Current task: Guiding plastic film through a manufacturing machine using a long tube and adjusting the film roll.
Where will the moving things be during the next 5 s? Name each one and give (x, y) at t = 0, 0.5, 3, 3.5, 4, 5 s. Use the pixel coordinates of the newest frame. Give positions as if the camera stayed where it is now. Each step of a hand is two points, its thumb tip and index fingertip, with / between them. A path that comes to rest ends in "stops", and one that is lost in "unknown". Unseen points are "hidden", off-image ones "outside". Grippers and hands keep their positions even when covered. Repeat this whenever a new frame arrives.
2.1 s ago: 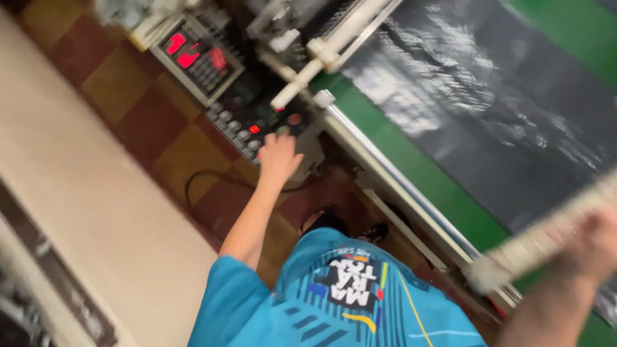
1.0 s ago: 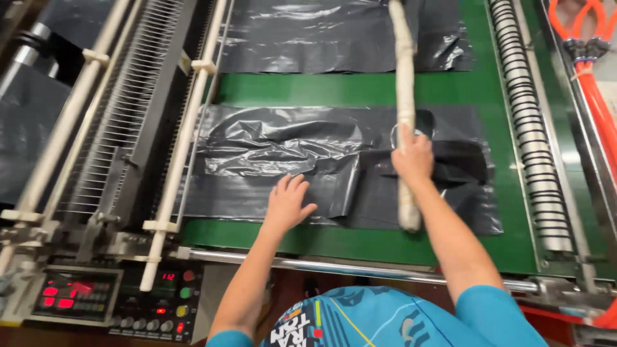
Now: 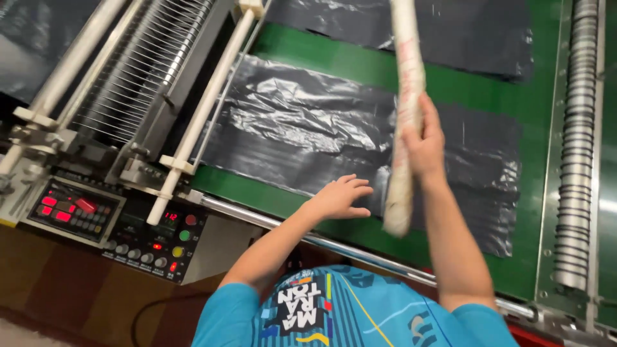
long white wrapped tube: (411, 82) (276, 81) hidden hidden outside (334, 140)
left hand: (368, 214)/(369, 191) (288, 186)/(280, 164) unknown
right hand: (408, 129)/(425, 94) (287, 152)/(294, 114) unknown

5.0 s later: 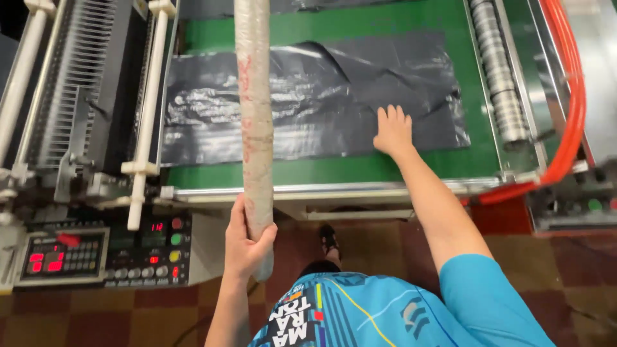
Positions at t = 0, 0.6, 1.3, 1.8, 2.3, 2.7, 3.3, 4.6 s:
long white wrapped tube: (255, 106) (234, 49) (304, 18) (381, 20) (365, 43) (377, 30) (376, 51) (402, 20)
left hand: (274, 230)/(245, 195) (261, 164)/(232, 133) (318, 113)/(312, 98) (315, 20)/(317, 17) (319, 22)/(319, 22) (328, 19)/(331, 19) (332, 19)/(334, 17) (324, 14)/(328, 16)
right hand: (380, 138)/(381, 112) (426, 60)/(425, 53) (306, 86)/(316, 65) (389, 96)/(408, 64) (382, 112)/(395, 81) (390, 111)/(405, 77) (393, 128)/(405, 94) (402, 75)/(419, 45)

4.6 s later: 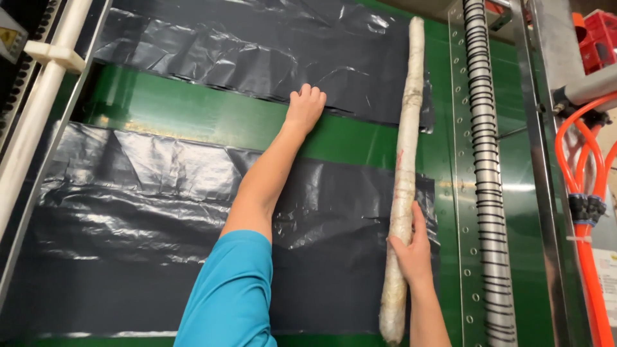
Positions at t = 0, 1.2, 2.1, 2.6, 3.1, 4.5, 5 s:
long white wrapped tube: (406, 169) (157, 301) (149, 234) (383, 140) (408, 191) outside hidden
left hand: (310, 101)/(315, 104) (159, 242)/(166, 233) (177, 265)/(146, 255) (372, 195)/(365, 188) (418, 202)/(404, 199) outside outside
right hand: (394, 238)/(417, 204) outside unknown

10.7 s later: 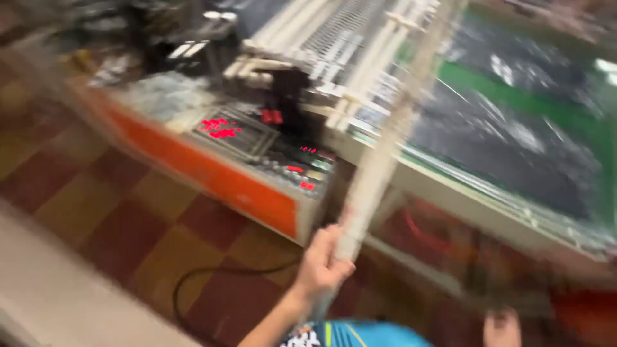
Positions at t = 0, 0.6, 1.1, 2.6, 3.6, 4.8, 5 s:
long white wrapped tube: (395, 135) (445, 132) (432, 83) (502, 72) (380, 86) (241, 110) (366, 128)
left hand: (347, 266)/(343, 233) (436, 173)/(427, 152) (434, 98)/(426, 85) (505, 80)/(499, 72) (392, 205)/(364, 180) (256, 275)/(254, 234) (337, 264)/(328, 230)
right hand: (509, 323)/(522, 319) outside outside outside unknown

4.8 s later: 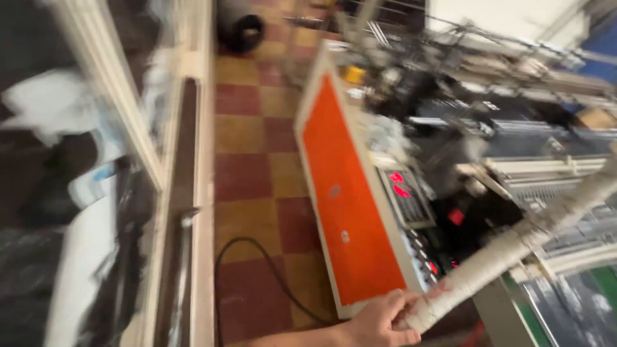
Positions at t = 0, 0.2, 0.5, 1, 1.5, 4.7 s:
long white wrapped tube: (530, 231) (601, 336) outside outside outside (462, 160)
left hand: (416, 338)/(421, 303) outside outside outside outside (387, 299)/(386, 267)

